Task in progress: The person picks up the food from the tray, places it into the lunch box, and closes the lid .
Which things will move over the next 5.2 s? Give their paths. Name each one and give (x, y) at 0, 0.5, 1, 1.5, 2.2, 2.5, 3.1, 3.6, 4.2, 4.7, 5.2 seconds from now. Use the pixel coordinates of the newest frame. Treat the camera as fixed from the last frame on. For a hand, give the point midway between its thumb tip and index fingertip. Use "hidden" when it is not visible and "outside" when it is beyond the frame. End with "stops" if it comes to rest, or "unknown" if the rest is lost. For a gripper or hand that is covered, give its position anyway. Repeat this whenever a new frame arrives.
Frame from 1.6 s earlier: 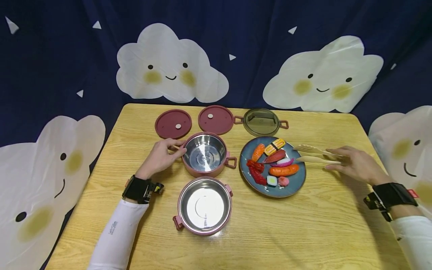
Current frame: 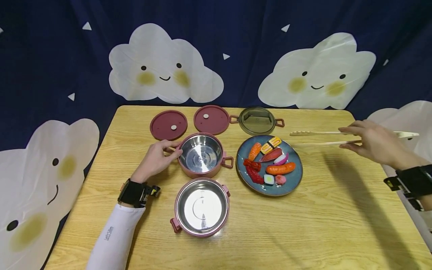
cream plastic tongs: (339, 138) (330, 128) (317, 125) (313, 123) (307, 123) (306, 121) (300, 122) (305, 122) (305, 121) (294, 121) (276, 125)
yellow egg sushi toy: (271, 145) (271, 145) (271, 145) (271, 145) (271, 145) (269, 144) (269, 144) (273, 142) (268, 137) (253, 133) (234, 135)
right hand: (342, 140) (333, 131) (316, 127) (312, 125) (308, 126) (306, 125) (301, 126) (307, 125) (308, 122) (296, 123) (277, 127)

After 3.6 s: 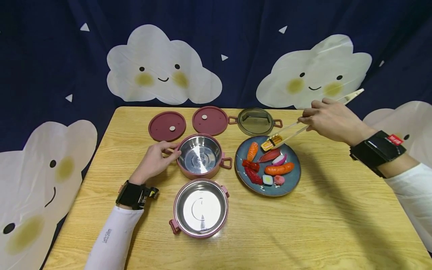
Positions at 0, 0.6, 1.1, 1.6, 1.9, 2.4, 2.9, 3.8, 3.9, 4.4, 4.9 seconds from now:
cream plastic tongs: (303, 123) (303, 122) (292, 121) (274, 126) (258, 128) (237, 135) (226, 138) (222, 137) (222, 137) (222, 136) (230, 133)
yellow egg sushi toy: (271, 143) (266, 137) (252, 134) (233, 135) (219, 138) (203, 146) (198, 148) stops
right hand: (305, 126) (306, 123) (294, 124) (275, 128) (260, 130) (241, 138) (233, 140) (227, 138) (227, 138) (227, 138) (233, 134)

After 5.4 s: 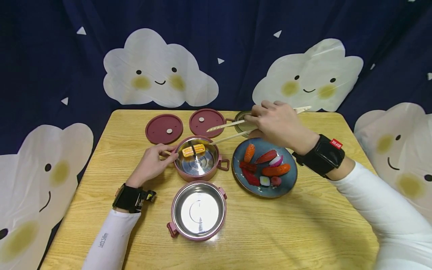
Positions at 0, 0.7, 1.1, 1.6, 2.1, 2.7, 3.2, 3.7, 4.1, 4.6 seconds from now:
cream plastic tongs: (249, 125) (280, 129) (289, 131) (293, 134) (288, 135) (283, 134) (279, 134) stops
right hand: (249, 128) (281, 132) (291, 133) (292, 135) (290, 137) (287, 136) (281, 135) stops

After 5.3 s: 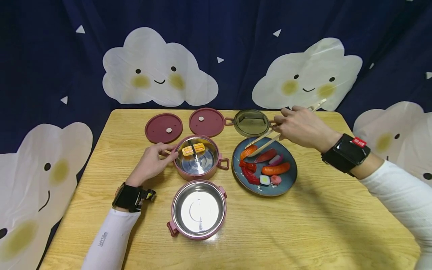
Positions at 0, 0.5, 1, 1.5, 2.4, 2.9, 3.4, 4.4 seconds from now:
cream plastic tongs: (277, 131) (281, 129) (281, 124) (274, 122) (238, 131) (225, 138) (224, 142) (221, 146)
orange salmon sushi toy: (248, 151) (246, 146) (240, 139) (232, 137) (203, 147) (195, 153) (194, 156) (192, 160)
right hand: (281, 136) (283, 133) (284, 128) (275, 126) (240, 135) (230, 142) (228, 144) (226, 145)

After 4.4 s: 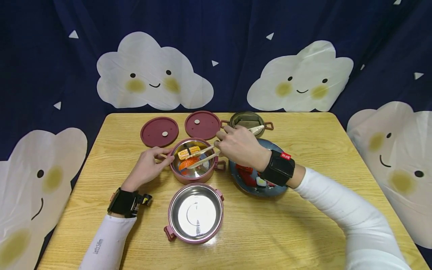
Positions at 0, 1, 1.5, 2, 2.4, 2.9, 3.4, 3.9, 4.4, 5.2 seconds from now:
cream plastic tongs: (217, 149) (218, 148) (219, 147) (224, 145) (242, 139) (263, 139) (278, 146) (285, 151) (285, 151) (284, 147)
right hand: (222, 147) (221, 149) (223, 149) (227, 148) (242, 145) (262, 143) (277, 151) (283, 157) stops

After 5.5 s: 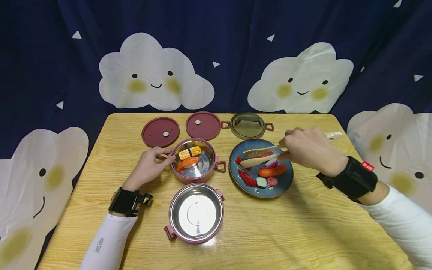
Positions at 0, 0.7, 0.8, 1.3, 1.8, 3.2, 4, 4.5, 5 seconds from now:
cream plastic tongs: (283, 149) (279, 152) (279, 152) (279, 152) (283, 145) (230, 146) (217, 155) (215, 156) (218, 155)
small red toy crayfish: (242, 162) (243, 161) (243, 161) (243, 161) (243, 155) (194, 163) (189, 170) stops
right hand: (284, 157) (281, 160) (280, 160) (280, 158) (281, 150) (234, 151) (221, 158) (220, 159) (224, 159)

